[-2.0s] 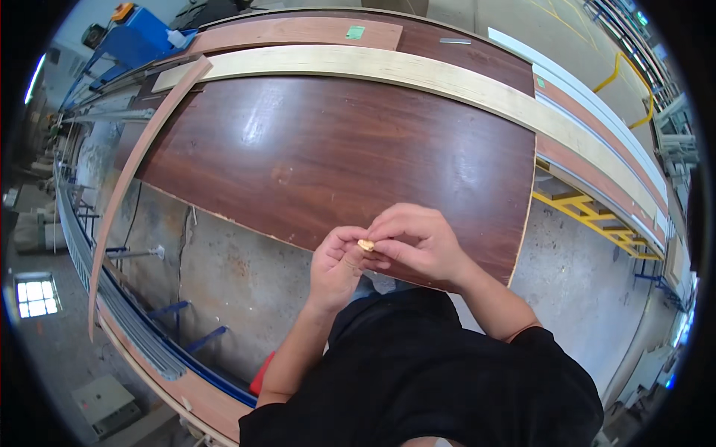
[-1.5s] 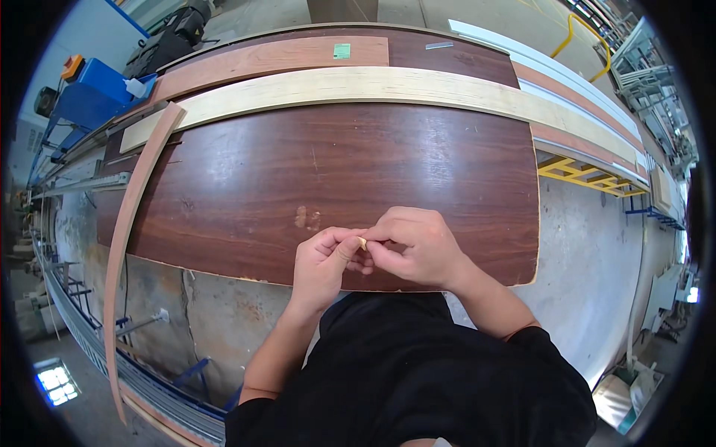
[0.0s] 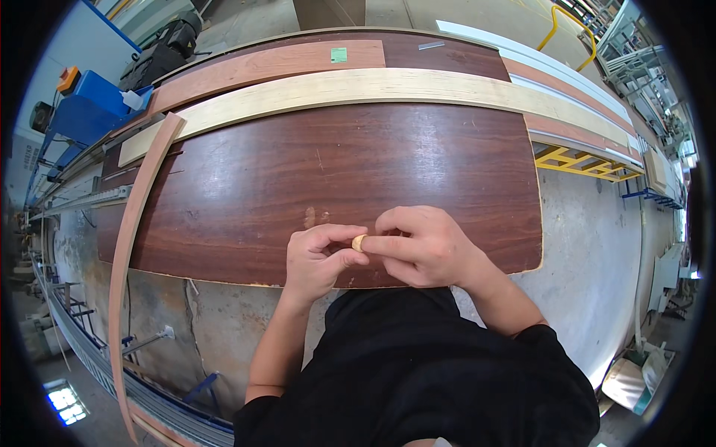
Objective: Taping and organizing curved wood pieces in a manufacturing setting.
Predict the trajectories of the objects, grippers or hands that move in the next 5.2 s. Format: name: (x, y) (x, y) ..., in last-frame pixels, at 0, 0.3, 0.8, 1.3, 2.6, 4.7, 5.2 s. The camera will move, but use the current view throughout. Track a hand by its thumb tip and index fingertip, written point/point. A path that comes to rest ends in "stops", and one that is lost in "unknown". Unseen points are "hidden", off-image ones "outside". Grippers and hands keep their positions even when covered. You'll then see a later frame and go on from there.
wide reddish wood board with green label: (260, 64) (260, 64) (260, 64) (260, 64) (329, 127) (423, 212) (368, 249)
left hand: (366, 254)/(360, 231) (374, 264)/(368, 242) (373, 241)/(375, 232) (321, 208)/(305, 191) (290, 142)/(304, 134) (189, 264)/(196, 266) (166, 307)/(158, 296)
right hand: (387, 251)/(369, 243) (379, 260)/(370, 253) (376, 253)/(371, 242) (302, 96)/(294, 58) (473, 211)/(473, 149) (567, 207)/(579, 207) (576, 209)/(581, 201)

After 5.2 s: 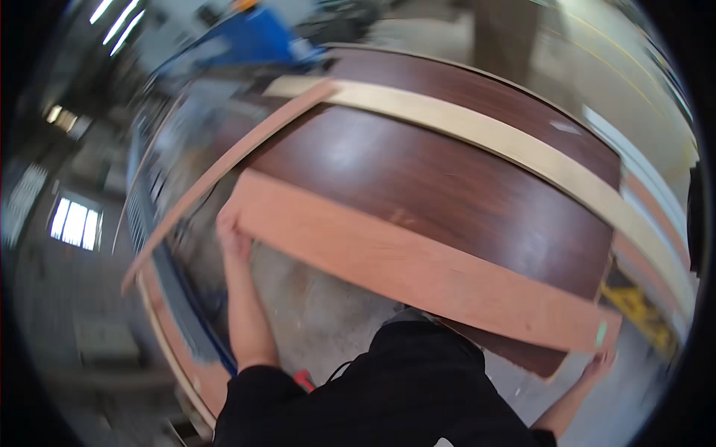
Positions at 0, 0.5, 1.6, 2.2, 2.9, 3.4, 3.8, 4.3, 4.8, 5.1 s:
wide reddish wood board with green label: (420, 272) (467, 302) (626, 391) (663, 346) (668, 298) (669, 286) (669, 286) hidden hidden hidden
left hand: (238, 215)/(238, 205) (217, 209)/(233, 199) (616, 283)/(611, 278) (640, 272)/(635, 270) (644, 286)/(638, 280) (635, 374)/(634, 372) unknown
right hand: (614, 349)/(623, 344) (623, 382)/(627, 368) unknown

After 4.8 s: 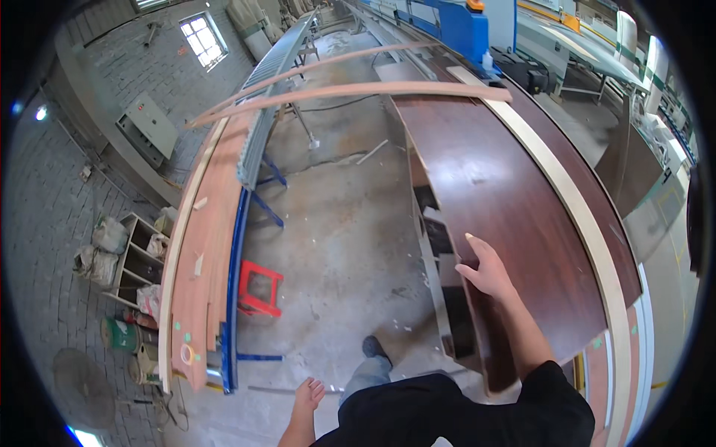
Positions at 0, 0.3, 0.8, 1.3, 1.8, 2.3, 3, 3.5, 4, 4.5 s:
long narrow reddish wood plank: (341, 91) (341, 91) (314, 103) (286, 121) (233, 195) (228, 266) (220, 294) (237, 352) (244, 320) (208, 273)
left hand: (310, 376)/(314, 377) (283, 268)/(288, 269) (298, 133)/(304, 137) (283, 127)/(291, 128) (247, 204)/(258, 204) (227, 267)/(242, 261) (226, 307)/(239, 307) (231, 342)/(238, 336) (224, 297)/(233, 292) (221, 281)/(227, 277)
right hand: (461, 266)/(470, 236) (389, 177)/(395, 154) (357, 95)/(366, 91) (360, 104)/(376, 105) (339, 229)/(362, 225) (294, 351)/(311, 367) (245, 354)/(261, 367) (234, 328)/(257, 330) (306, 439)/(313, 441) (256, 416)/(266, 419)

